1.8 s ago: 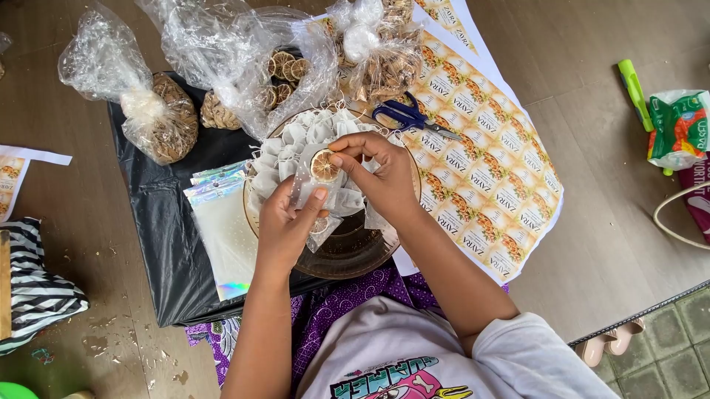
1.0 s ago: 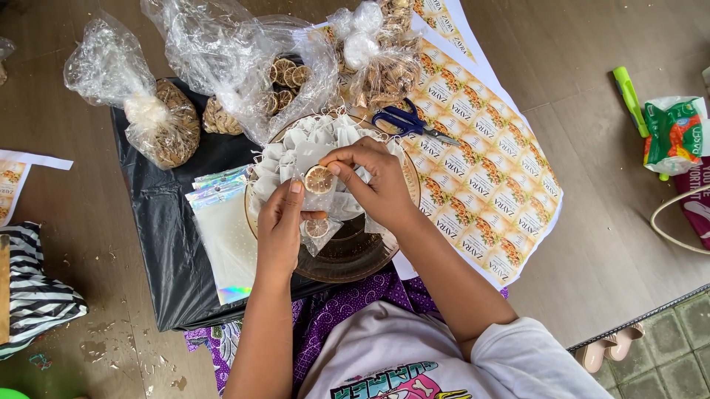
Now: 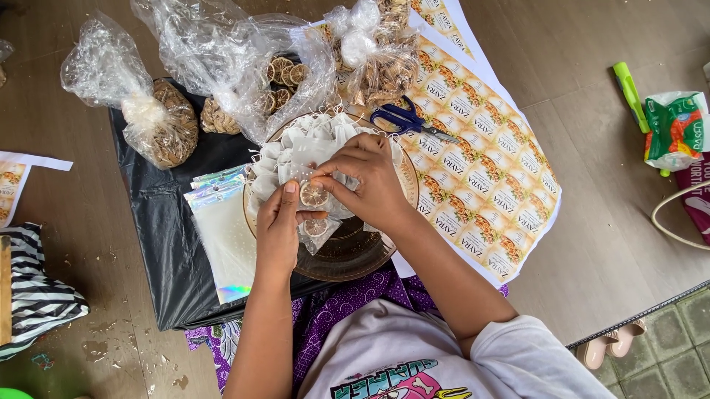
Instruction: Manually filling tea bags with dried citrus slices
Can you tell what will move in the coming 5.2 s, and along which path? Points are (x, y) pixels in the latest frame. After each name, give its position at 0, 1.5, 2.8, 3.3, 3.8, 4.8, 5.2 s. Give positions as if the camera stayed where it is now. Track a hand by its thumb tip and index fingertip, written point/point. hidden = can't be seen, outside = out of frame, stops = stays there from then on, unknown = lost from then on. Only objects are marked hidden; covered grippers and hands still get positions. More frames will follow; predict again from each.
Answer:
dried citrus slice: (313, 194) (315, 202) (325, 212) stops
small clear plastic pouch: (313, 193) (315, 196) (324, 205) stops
left hand: (293, 183)/(310, 173) (300, 184)/(308, 164) (312, 190)/(326, 186) (312, 197)/(326, 191) (313, 185)/(332, 181) (319, 190)/(327, 176) (321, 188)/(330, 174)
right hand: (314, 179)/(317, 177) (308, 184)/(305, 175) (312, 185)/(311, 161) (316, 176)/(321, 181) (326, 160)/(312, 164) (324, 168)/(324, 171) (331, 166)/(331, 171)

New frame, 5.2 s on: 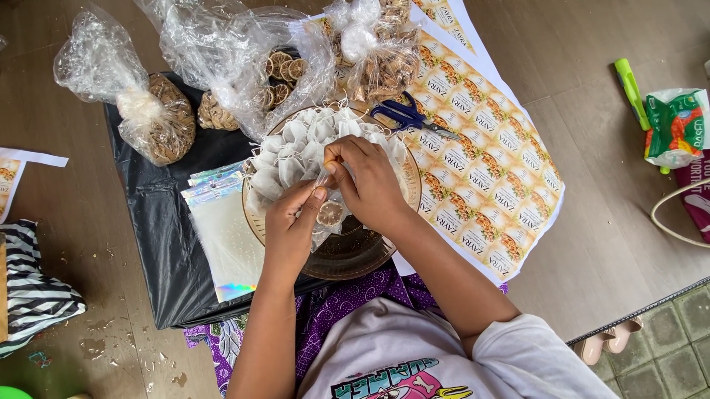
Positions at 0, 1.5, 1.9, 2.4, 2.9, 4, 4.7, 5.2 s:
dried citrus slice: (328, 213) (296, 205) (291, 205) (291, 204) (294, 204) (299, 207) stops
small clear plastic pouch: (327, 206) (290, 196) (285, 193) (285, 191) (289, 191) (293, 193) stops
left hand: (321, 185)/(330, 171) (271, 188)/(281, 169) (262, 189)/(271, 166) (263, 189)/(272, 166) (267, 188)/(275, 165) (273, 190)/(283, 169) stops
right hand: (331, 163)/(330, 168) (358, 129)/(351, 135) (350, 155)/(347, 158) (360, 173)/(353, 174) (396, 115)/(390, 111) (413, 118)/(388, 106) (404, 120)/(382, 89) (396, 117)/(375, 93)

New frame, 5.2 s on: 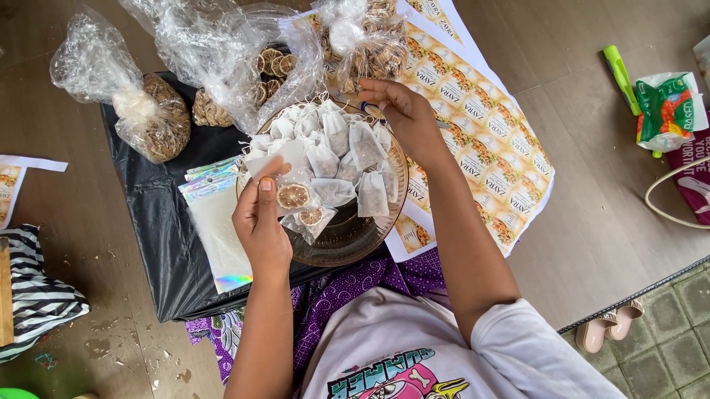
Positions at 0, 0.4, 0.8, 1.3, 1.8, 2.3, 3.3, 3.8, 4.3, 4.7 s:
dried citrus slice: (293, 196) (292, 196) (294, 195) (287, 193) (293, 192) (312, 183) (327, 190) (327, 197) (328, 201) (328, 206)
small clear plastic pouch: (286, 183) (286, 184) (287, 182) (280, 180) (287, 180) (309, 171) (320, 180) (324, 193) (324, 199) (326, 201)
left hand: (267, 180)/(275, 159) (267, 180)/(275, 160) (268, 180)/(276, 160) (260, 177)/(267, 156) (267, 177)/(275, 155) (297, 174)/(302, 152) (308, 180)/(304, 164) (306, 188)/(302, 174) (301, 185)/(305, 188) (295, 190)/(311, 200)
right hand: (384, 106)/(363, 83) (366, 122)/(340, 112) (363, 144)/(354, 131) (341, 163)/(341, 162) (342, 195)/(328, 197) (303, 183)/(309, 163) (327, 178)/(325, 161) (330, 181)/(326, 166) (335, 180)/(334, 175) (333, 180)/(336, 189)

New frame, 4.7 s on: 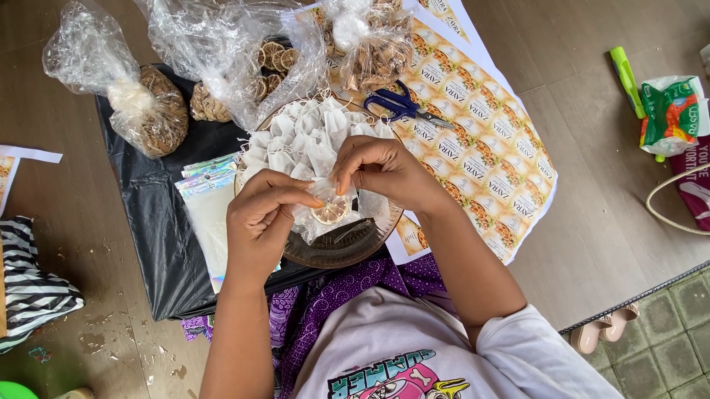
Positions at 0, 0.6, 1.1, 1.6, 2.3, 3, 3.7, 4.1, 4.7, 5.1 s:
dried citrus slice: (330, 208) (316, 194) (310, 179) (316, 183) (325, 190) (308, 187) (301, 168) (315, 177) (310, 179) (306, 180)
small clear plastic pouch: (327, 203) (316, 189) (306, 178) (311, 176) (322, 185) (308, 182) (300, 166) (311, 175) (306, 163) (302, 177)
left hand: (295, 191)/(312, 202) (299, 185)/(297, 186) (300, 175)/(291, 163) (300, 175)/(295, 168) (297, 181)/(308, 194) (272, 178)/(287, 181) (284, 180)/(282, 165) (291, 182)/(295, 176) (304, 185)/(292, 152) (296, 183)/(295, 166)
right hand: (335, 182)/(338, 190) (324, 171)/(324, 179) (335, 150)/(324, 126) (322, 168)/(327, 165) (328, 161)/(333, 174) (326, 171)/(318, 171) (332, 163)/(338, 116) (329, 163)/(327, 168) (310, 180)/(306, 155) (319, 170)/(316, 162)

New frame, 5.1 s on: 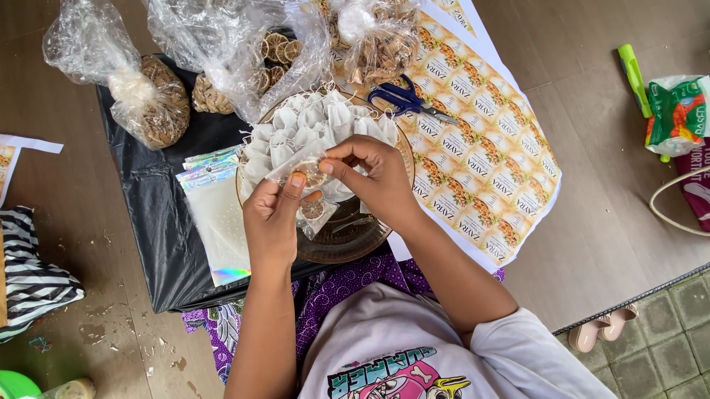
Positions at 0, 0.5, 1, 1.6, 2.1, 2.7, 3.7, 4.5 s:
dried citrus slice: (309, 174) (290, 188) (319, 218) (332, 221) stops
small clear plastic pouch: (305, 171) (287, 186) (318, 216) (332, 221) stops
left hand: (299, 177)/(298, 160) (278, 183)/(271, 163) (308, 215)/(309, 193) (340, 226)/(330, 211) (366, 261)/(359, 257) (368, 262)/(361, 259) (368, 262)/(361, 257) (291, 211)/(291, 205)
right hand: (323, 164)/(320, 156) (345, 220)/(344, 215) (349, 200)/(352, 205) (412, 126)/(407, 121) (413, 126)/(407, 122) (397, 111)/(392, 108) (413, 122)/(381, 115) (334, 184)/(328, 180)

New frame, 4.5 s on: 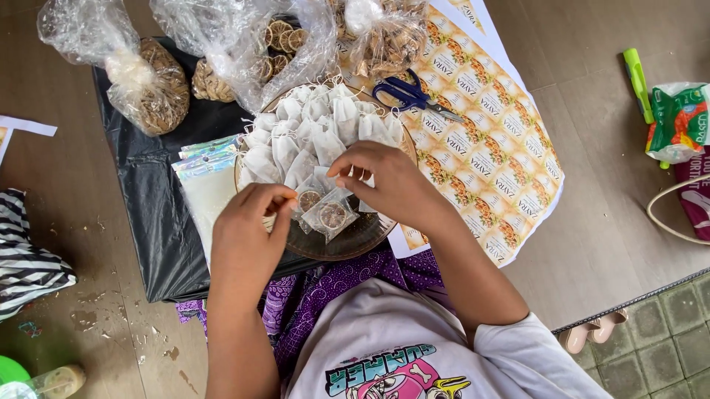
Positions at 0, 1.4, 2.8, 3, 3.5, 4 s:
small clear plastic pouch: hidden (232, 174) (311, 149) (309, 151) (310, 148) (287, 140)
left hand: (293, 203)/(293, 198) (233, 189)/(165, 150) (311, 164)/(308, 170) (310, 163)/(309, 170) (307, 162)/(310, 165) (281, 160)/(288, 167)
right hand: (338, 177)/(332, 174) (311, 181)/(302, 158) (316, 167)/(319, 155) (320, 165)/(323, 153) (324, 158)/(322, 157) (351, 137)/(347, 115)

